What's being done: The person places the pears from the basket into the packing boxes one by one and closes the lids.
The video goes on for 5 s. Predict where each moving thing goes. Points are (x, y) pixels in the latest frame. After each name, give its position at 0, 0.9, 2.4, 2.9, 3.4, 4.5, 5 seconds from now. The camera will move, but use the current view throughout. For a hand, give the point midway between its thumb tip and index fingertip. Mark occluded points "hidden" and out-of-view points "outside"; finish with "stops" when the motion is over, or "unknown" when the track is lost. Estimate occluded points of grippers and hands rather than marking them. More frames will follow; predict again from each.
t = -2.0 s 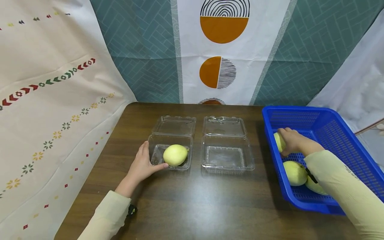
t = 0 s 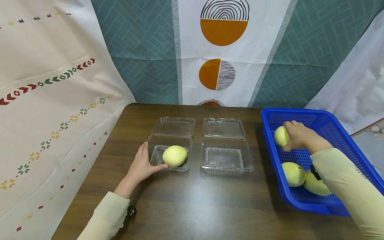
pale yellow pear: (283, 137) (284, 134) (280, 127) (277, 126) (276, 126) (262, 125) (255, 126)
right hand: (282, 138) (282, 135) (278, 129) (275, 129) (275, 127) (261, 126) (254, 128)

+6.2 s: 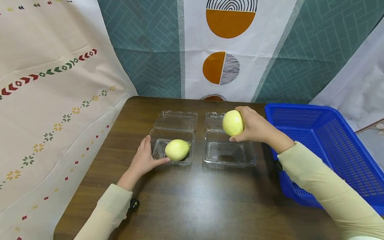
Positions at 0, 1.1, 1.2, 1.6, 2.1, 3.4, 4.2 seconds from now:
pale yellow pear: (233, 123) (198, 133) (196, 133) (191, 134) (179, 135) (166, 136) (163, 135)
right hand: (232, 124) (196, 135) (194, 135) (189, 136) (178, 137) (163, 136) (159, 135)

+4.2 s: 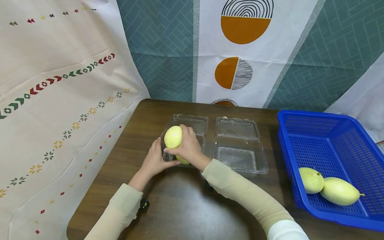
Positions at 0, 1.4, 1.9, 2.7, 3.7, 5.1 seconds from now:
pale yellow pear: (174, 137) (172, 139) (172, 140) (172, 143) (172, 144) (174, 146)
right hand: (171, 137) (168, 139) (169, 140) (169, 143) (169, 142) (187, 124)

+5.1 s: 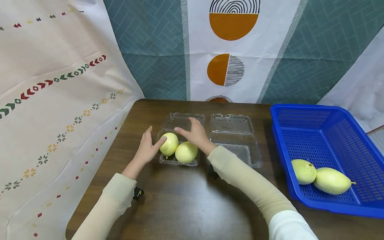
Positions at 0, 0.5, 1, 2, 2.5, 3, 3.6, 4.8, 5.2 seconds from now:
left hand: (156, 131) (154, 116) (156, 114) (154, 112) (151, 111) (151, 112) (151, 112) (150, 116) (149, 119)
right hand: (181, 122) (195, 115) (200, 117) (199, 117) (205, 111) (202, 110) (201, 111) (200, 118) (199, 121)

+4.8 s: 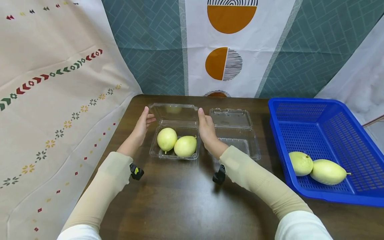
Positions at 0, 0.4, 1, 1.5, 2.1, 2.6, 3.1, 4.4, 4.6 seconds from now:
clear plastic clamshell box: (175, 132) (174, 134) (175, 135) (175, 136) (174, 138) stops
left hand: (148, 111) (147, 114) (147, 115) (146, 116) (145, 119) (146, 126) (147, 135) (151, 146) (151, 147)
right hand: (199, 113) (198, 115) (197, 119) (197, 122) (197, 128) (192, 136) (195, 143) (191, 154) (191, 154)

